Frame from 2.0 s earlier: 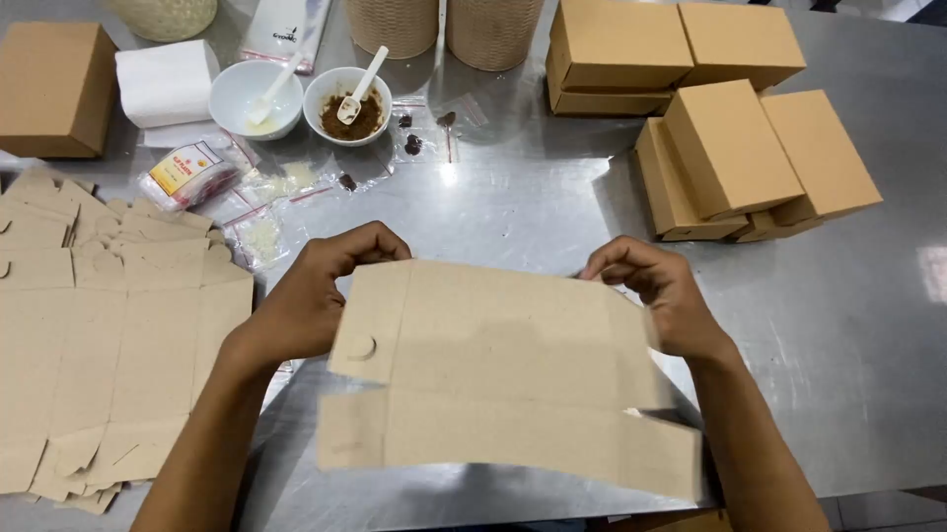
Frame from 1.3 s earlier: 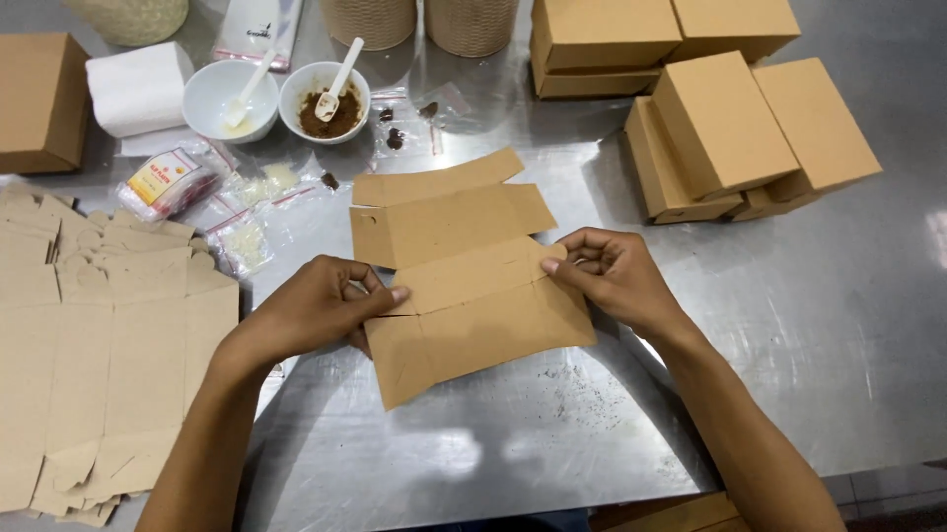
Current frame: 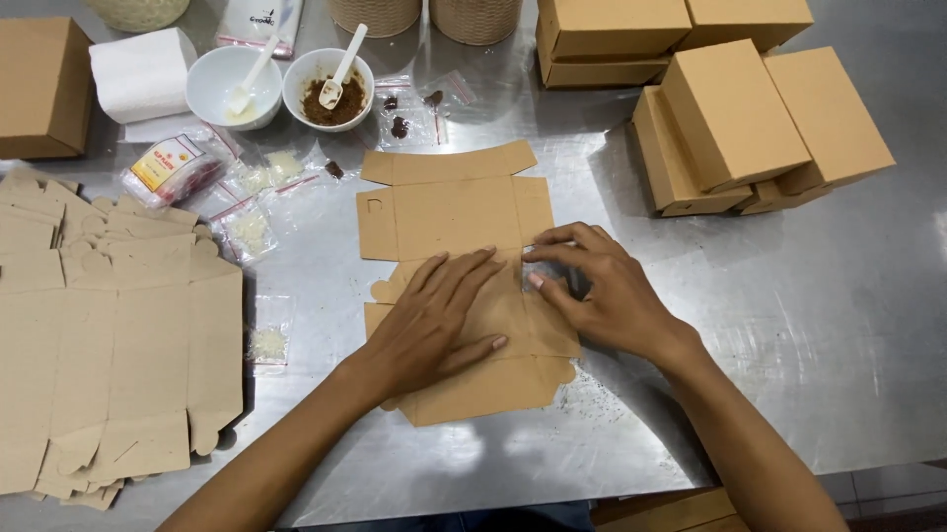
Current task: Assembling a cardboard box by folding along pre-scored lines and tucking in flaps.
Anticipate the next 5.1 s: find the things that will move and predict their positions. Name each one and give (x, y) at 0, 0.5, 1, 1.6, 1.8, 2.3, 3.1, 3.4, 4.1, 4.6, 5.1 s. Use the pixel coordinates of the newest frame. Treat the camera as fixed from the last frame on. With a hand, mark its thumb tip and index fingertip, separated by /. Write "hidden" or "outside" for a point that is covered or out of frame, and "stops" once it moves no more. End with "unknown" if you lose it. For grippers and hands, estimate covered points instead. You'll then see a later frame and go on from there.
left hand: (501, 340)/(501, 268) (501, 341)/(506, 288) (504, 338)/(507, 288) (505, 338)/(508, 287) (504, 338)/(507, 287) (503, 336)/(508, 284) (502, 336)/(509, 284) (503, 336)/(508, 284) (502, 335)/(509, 283) (502, 337)/(503, 288) (496, 330)/(501, 287)
right hand: (535, 280)/(525, 260) (513, 275)/(505, 200) (513, 283)/(501, 194) (522, 243)/(508, 189) (522, 243)/(508, 192) (518, 266)/(506, 194) (516, 277)/(501, 201) (519, 252)/(504, 200) (512, 268)/(504, 198) (510, 288)/(502, 200) (517, 249)/(504, 201)

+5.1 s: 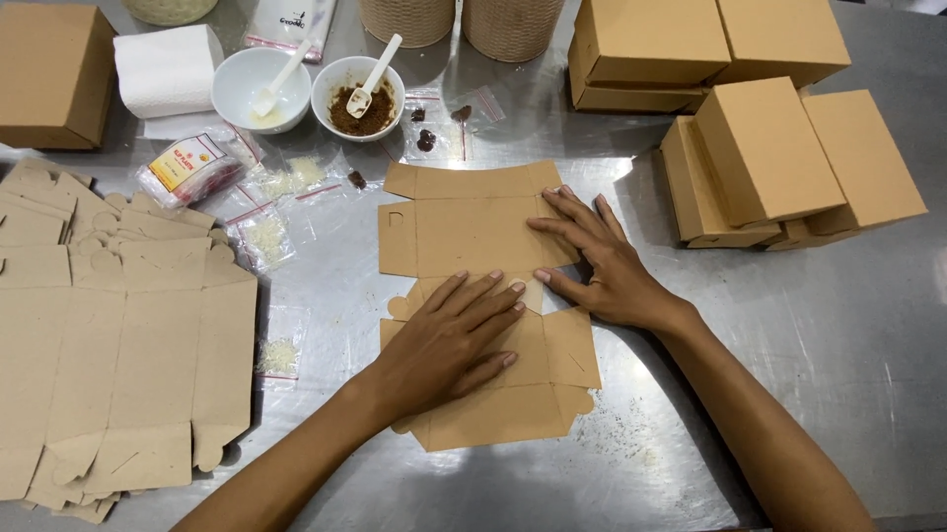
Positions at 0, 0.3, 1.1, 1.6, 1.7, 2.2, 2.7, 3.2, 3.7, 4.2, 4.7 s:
left hand: (514, 358)/(521, 313) (513, 357)/(522, 312) (416, 307)/(409, 270) (392, 316)/(394, 291) (394, 317)/(399, 288) (406, 314)/(410, 286) (410, 293)/(414, 284) (413, 288)/(407, 262) (421, 315)/(412, 262) (410, 285)/(411, 255) (411, 290)/(409, 256)
right hand: (537, 275)/(527, 225) (537, 273)/(527, 226) (532, 307)/(525, 227) (536, 303)/(482, 270) (524, 301)/(464, 272) (502, 285)/(450, 266) (508, 290)/(459, 272) (485, 305)/(446, 307) stops

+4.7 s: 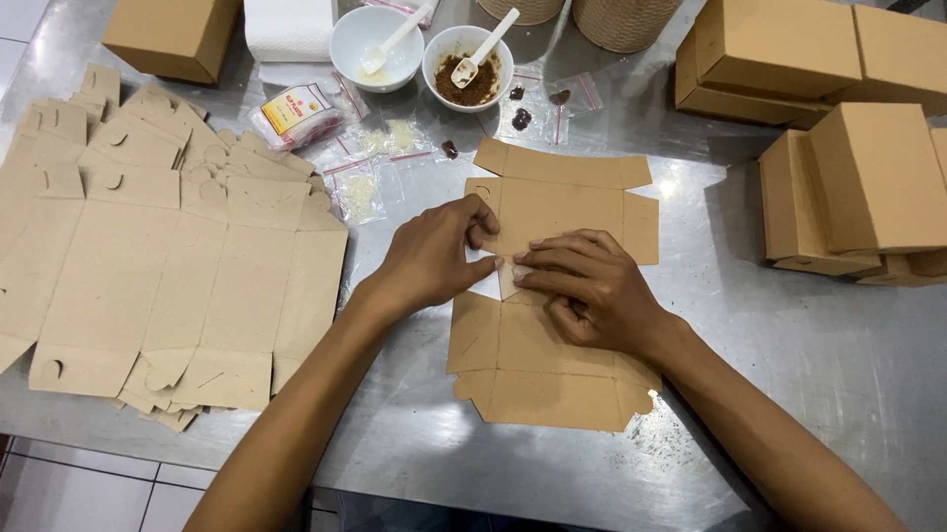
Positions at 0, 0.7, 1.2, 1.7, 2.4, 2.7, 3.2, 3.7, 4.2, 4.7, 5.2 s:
flat die-cut cardboard box blank: (555, 282) (554, 282) (555, 283) (554, 283) (553, 283) (554, 283) (559, 286) (581, 296) (608, 286) (553, 294) (553, 291)
left hand: (487, 265)/(488, 232) (491, 287)/(493, 239) (488, 259)/(492, 234) (486, 256)/(490, 235) (489, 292)/(495, 245) (489, 296)/(495, 242) (478, 288)/(498, 263) (510, 272)/(523, 263) (519, 247)/(515, 209) (485, 263)/(486, 182) (502, 277)/(504, 180)
right hand: (559, 289)/(519, 286) (558, 288)/(519, 286) (558, 287)/(519, 286) (555, 287)/(518, 287) (558, 287)/(521, 287) (559, 286)/(522, 286) (656, 258)/(606, 265) (649, 299)/(645, 286) (687, 288)/(693, 268) (616, 298)/(634, 308) (664, 257)/(671, 236)

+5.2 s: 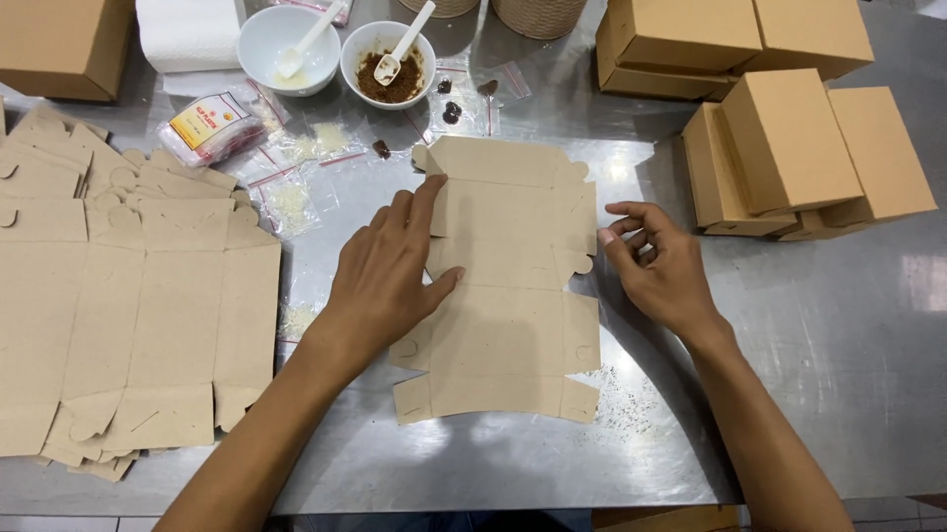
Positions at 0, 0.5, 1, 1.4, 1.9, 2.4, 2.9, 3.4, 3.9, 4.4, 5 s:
flat die-cut cardboard box blank: (500, 281) (499, 291) (502, 294) (494, 306) (484, 337) (490, 325) stops
left hand: (449, 272)/(439, 174) (472, 277)/(484, 191) (530, 335)/(563, 262) (525, 351)/(553, 262) (527, 350)/(549, 272) (534, 340)/(533, 275) (535, 338)/(536, 270) (535, 340)/(534, 271) (535, 340)/(536, 263) stops
right hand: (604, 235)/(609, 214) (598, 240)/(611, 202) (594, 283)/(601, 202) (594, 269)/(588, 210) (574, 250)/(559, 205) (536, 306)/(532, 191) (554, 253)/(538, 188) (560, 237)/(541, 186) (542, 253)/(538, 187) (534, 296)/(536, 186) (539, 299)/(534, 187)

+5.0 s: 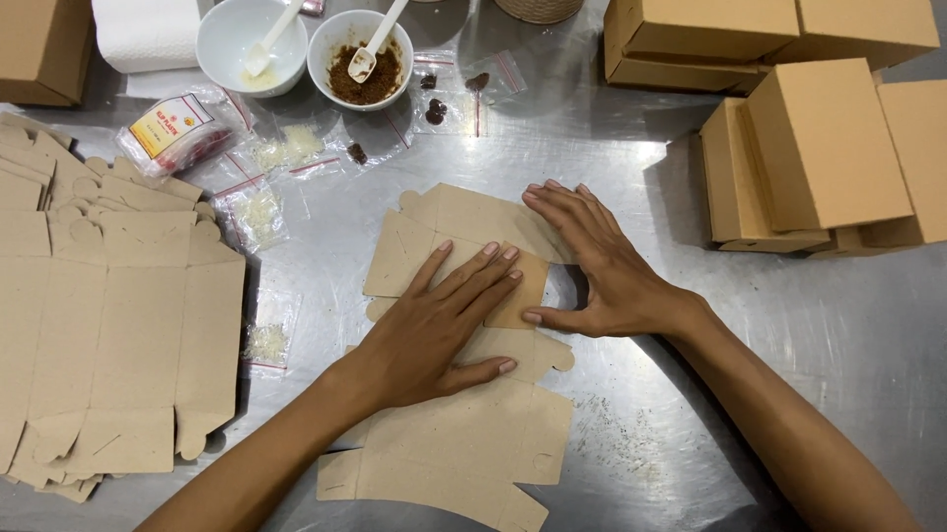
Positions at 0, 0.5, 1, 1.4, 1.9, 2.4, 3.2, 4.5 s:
right hand: (523, 322)/(519, 199) (544, 268)/(523, 198) (545, 262)/(524, 199) (541, 267)/(523, 201) (535, 285)/(522, 203) (519, 329)/(520, 201) (545, 267)/(524, 200) (518, 331)/(517, 209)

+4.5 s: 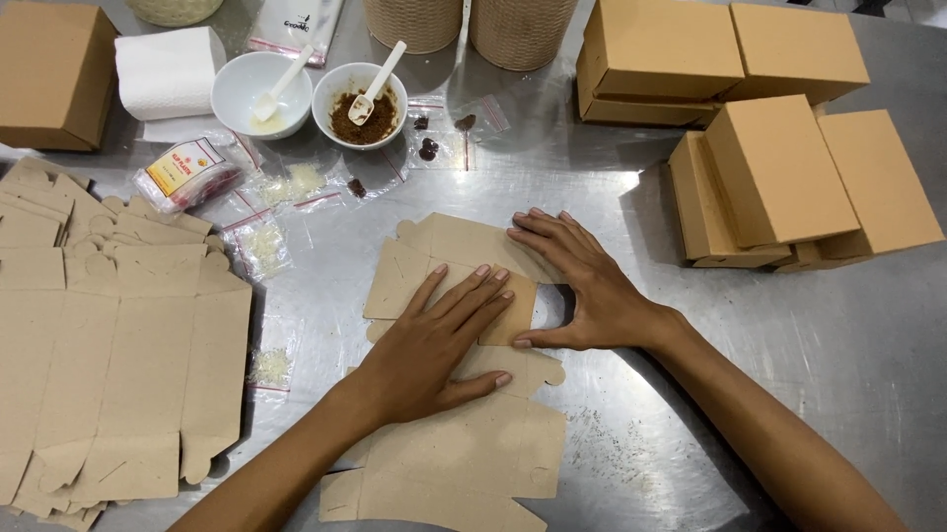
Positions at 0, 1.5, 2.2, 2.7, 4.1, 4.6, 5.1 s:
flat die-cut cardboard box blank: (462, 371) (444, 385) (441, 397) (461, 400) (470, 396) stops
left hand: (511, 380)/(513, 299) (386, 256)/(372, 246) (392, 279)/(381, 248) (410, 318)/(403, 310) (399, 327)/(393, 284) (397, 346)/(395, 287) (398, 325)/(394, 283)
right hand: (511, 349)/(505, 234) (529, 286)/(504, 236) (512, 356)/(496, 246) (505, 314)/(435, 270) (476, 310)/(437, 313) stops

